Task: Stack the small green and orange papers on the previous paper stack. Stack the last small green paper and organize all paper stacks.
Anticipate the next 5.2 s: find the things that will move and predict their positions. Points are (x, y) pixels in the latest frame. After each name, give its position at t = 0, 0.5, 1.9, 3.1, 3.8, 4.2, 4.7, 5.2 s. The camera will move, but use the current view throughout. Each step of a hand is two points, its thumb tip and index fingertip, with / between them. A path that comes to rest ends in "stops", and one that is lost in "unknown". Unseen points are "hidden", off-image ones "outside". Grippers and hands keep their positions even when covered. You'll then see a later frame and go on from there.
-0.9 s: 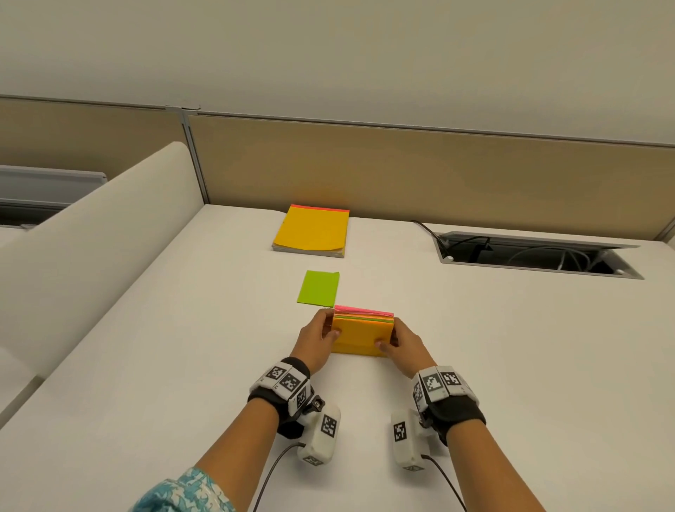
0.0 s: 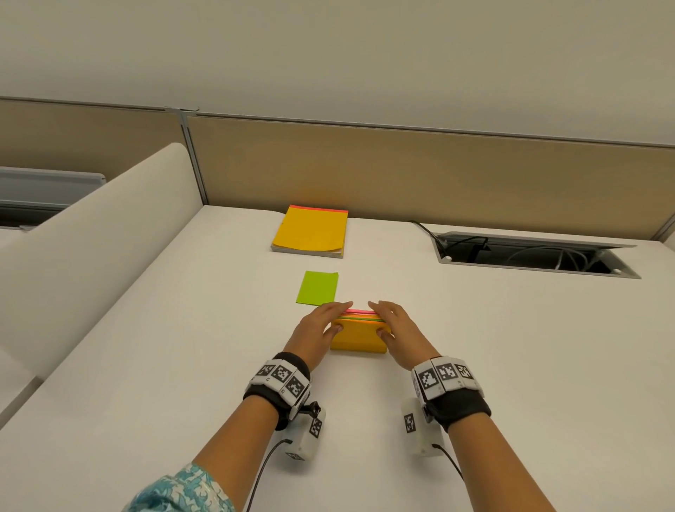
stack of small orange and multicolored papers: (360, 333) (359, 327) (383, 323) (378, 334) (367, 321) (363, 322) (361, 322) (358, 304)
small green paper: (317, 288) (317, 288) (319, 288) (363, 305) (360, 318) (361, 329) (359, 328) (356, 308)
left hand: (337, 324)/(349, 301) (345, 311)/(360, 292) (319, 301)/(316, 290) (342, 306)/(352, 309) (348, 317)/(343, 304) (343, 328)/(345, 311) (345, 326)/(340, 313) (346, 315)/(338, 301)
right hand: (380, 329)/(371, 302) (371, 325)/(362, 310) (397, 324)/(405, 317) (387, 332)/(385, 329) (377, 319)/(375, 310) (375, 337)/(375, 321) (375, 336)/(374, 321) (376, 317)/(374, 304)

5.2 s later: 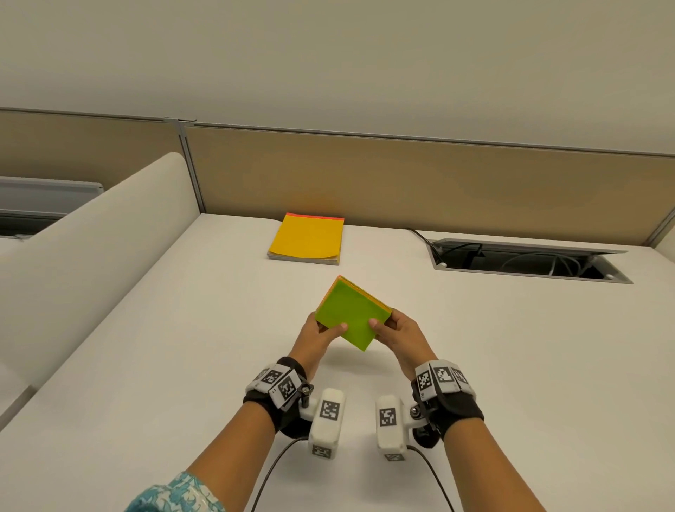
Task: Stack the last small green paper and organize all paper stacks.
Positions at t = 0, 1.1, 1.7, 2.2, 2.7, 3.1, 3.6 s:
stack of small orange and multicolored papers: (354, 310) (359, 335) (363, 336) (366, 312) (358, 336) (358, 343) (349, 323)
small green paper: (352, 315) (358, 342) (361, 341) (363, 313) (357, 340) (356, 349) (350, 328)
left hand: (342, 321)/(334, 307) (337, 336)/(338, 322) (344, 331)/(351, 321) (349, 321)/(346, 312) (344, 337)/(348, 325) (341, 349)/(343, 334) (339, 337)/(334, 322)
right hand: (372, 323)/(370, 310) (376, 343)/(376, 331) (365, 341)/(363, 306) (369, 313)/(375, 300) (371, 346)/(371, 330) (372, 355)/(373, 335) (373, 331)/(377, 317)

